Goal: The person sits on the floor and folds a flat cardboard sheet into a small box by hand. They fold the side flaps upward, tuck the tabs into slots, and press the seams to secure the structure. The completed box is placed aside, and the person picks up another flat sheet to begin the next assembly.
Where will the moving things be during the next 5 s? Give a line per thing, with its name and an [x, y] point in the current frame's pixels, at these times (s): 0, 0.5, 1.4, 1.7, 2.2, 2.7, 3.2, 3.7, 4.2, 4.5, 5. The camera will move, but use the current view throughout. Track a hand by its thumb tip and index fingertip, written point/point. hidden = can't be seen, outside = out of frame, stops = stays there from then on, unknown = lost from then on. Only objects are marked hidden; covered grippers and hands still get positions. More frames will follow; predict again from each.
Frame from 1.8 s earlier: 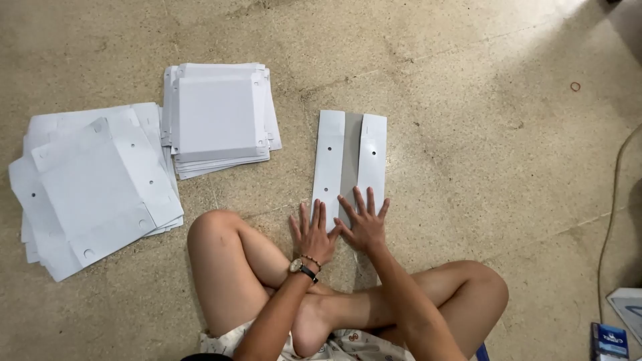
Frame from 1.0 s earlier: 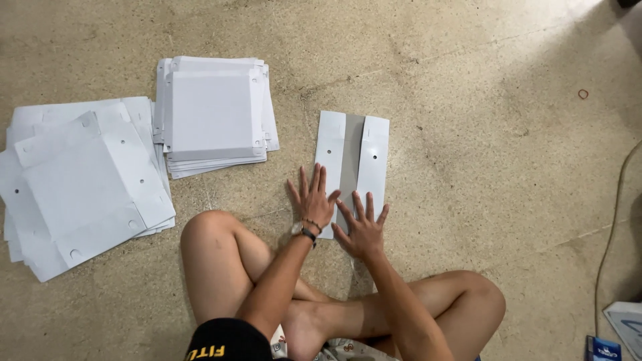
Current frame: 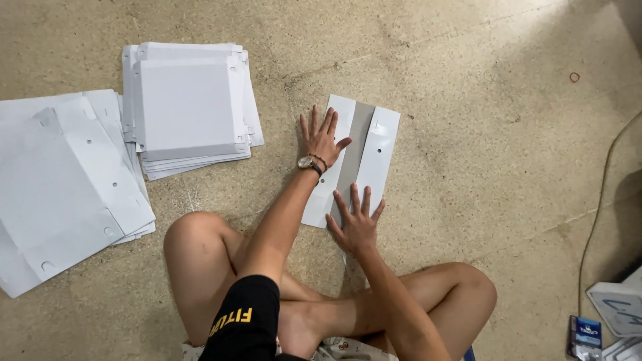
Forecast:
left hand: [353, 139]/[336, 113] [337, 206]/[316, 178] [335, 217]/[317, 192] [347, 146]/[328, 125] [340, 203]/[318, 179] [347, 148]/[326, 126] [338, 226]/[315, 200] [349, 141]/[329, 117] [342, 224]/[317, 200] [346, 182]/[328, 157] [341, 200]/[318, 174]

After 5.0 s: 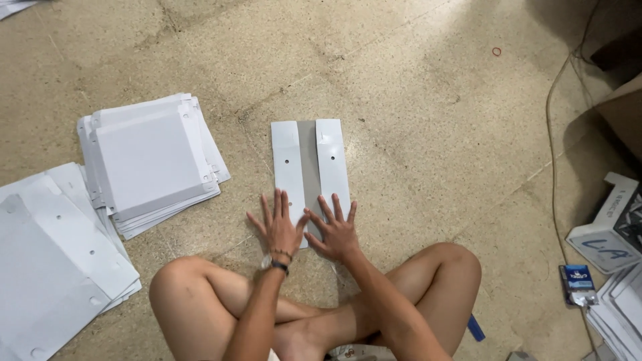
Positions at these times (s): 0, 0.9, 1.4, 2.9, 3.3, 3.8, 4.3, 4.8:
left hand: [309, 211]/[284, 192] [259, 255]/[236, 227] [272, 265]/[256, 232] [284, 236]/[267, 219] [292, 229]/[276, 219] [313, 222]/[286, 223] [318, 225]/[280, 223] [312, 220]/[278, 220]
right hand: [304, 234]/[303, 209] [372, 221]/[374, 208] [353, 262]/[352, 226] [332, 223]/[357, 209] [334, 217]/[348, 213] [318, 229]/[347, 221] [314, 228]/[350, 221] [318, 227]/[352, 223]

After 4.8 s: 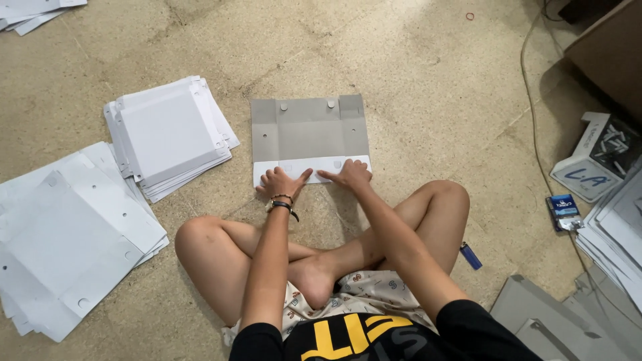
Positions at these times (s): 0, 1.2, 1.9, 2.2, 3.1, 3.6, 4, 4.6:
left hand: [311, 167]/[282, 175] [315, 176]/[284, 179] [296, 174]/[280, 181] [309, 172]/[280, 179] [293, 172]/[279, 181] [290, 173]/[279, 181] [294, 174]/[278, 180] [289, 171]/[279, 180]
right hand: [317, 171]/[348, 171] [321, 177]/[345, 172] [329, 176]/[347, 176] [315, 174]/[345, 174] [330, 174]/[346, 176] stops

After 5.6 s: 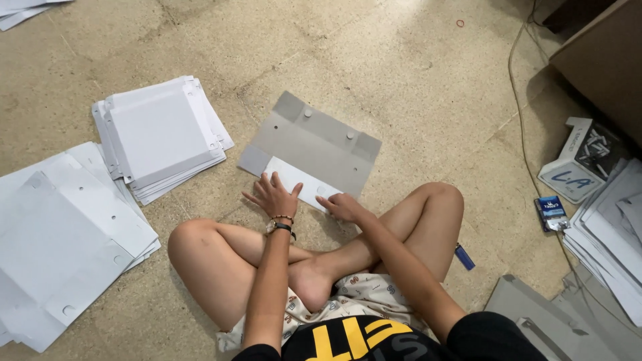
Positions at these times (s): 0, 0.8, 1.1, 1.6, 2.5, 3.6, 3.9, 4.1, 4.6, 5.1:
white and gray cardboard box sheet: [311, 153] [315, 156] [323, 156] [301, 156] [300, 173] [301, 168] [300, 162] stops
left hand: [302, 185]/[275, 176] [342, 226]/[311, 187] [340, 232]/[328, 190] [265, 209]/[275, 184] [265, 188]/[247, 172] [290, 202]/[270, 190] [284, 183]/[259, 183] [284, 185]/[270, 186] [301, 184]/[271, 188] [300, 180]/[270, 190]
right hand: [315, 197]/[331, 214] [334, 176]/[339, 165] [331, 185]/[342, 171] [373, 200]/[361, 166] [358, 178]/[353, 152] [335, 193]/[346, 175] [328, 178]/[348, 168] [327, 177]/[342, 171] [310, 184]/[335, 178] [312, 181]/[341, 174]

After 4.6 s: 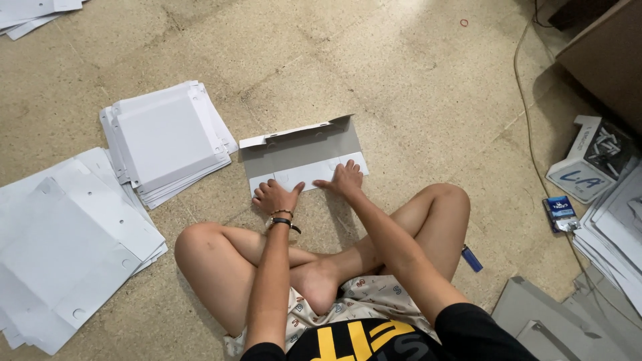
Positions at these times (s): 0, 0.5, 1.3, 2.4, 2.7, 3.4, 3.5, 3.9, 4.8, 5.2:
left hand: [305, 183]/[275, 188] [304, 180]/[274, 189] [291, 180]/[281, 190] [290, 181]/[277, 191] [309, 182]/[279, 189] [286, 180]/[276, 189] [292, 177]/[274, 189] [286, 179]/[274, 190] [282, 180]/[274, 189] [293, 180]/[274, 190]
right hand: [314, 183]/[339, 177] [316, 180]/[345, 173] [333, 173]/[348, 175] [331, 172]/[349, 177] [316, 178]/[347, 175] [328, 173]/[348, 178] [320, 174]/[348, 177] [328, 172]/[348, 177] [331, 170]/[351, 173] [324, 176]/[350, 175]

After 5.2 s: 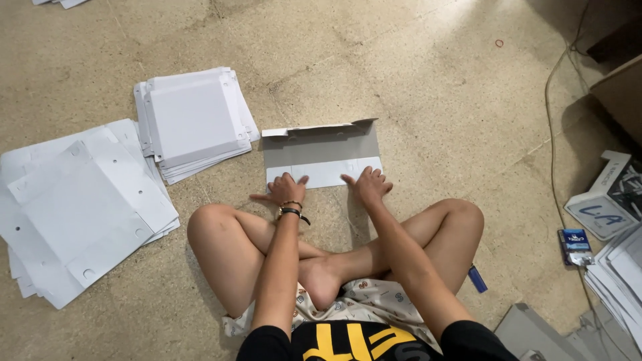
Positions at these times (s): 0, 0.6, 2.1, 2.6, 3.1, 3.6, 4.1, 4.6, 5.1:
white and gray cardboard box sheet: [322, 157] [321, 157] [325, 163] [340, 158] [346, 154] [347, 152] [340, 151] [334, 153] [334, 152]
left hand: [311, 176]/[291, 183] [304, 176]/[289, 186] [346, 225]/[334, 201] [332, 216]/[327, 194] [319, 208]/[322, 187] [325, 200]/[323, 193] [309, 196]/[318, 187] [317, 182]/[304, 175] [311, 190]/[303, 175]
right hand: [342, 176]/[367, 179] [346, 174]/[368, 178] [388, 177]/[385, 152] [373, 217]/[369, 188] [351, 198]/[377, 179] [355, 199]/[356, 186] [354, 201]/[351, 193] [349, 183]/[357, 177] [325, 199]/[333, 175]

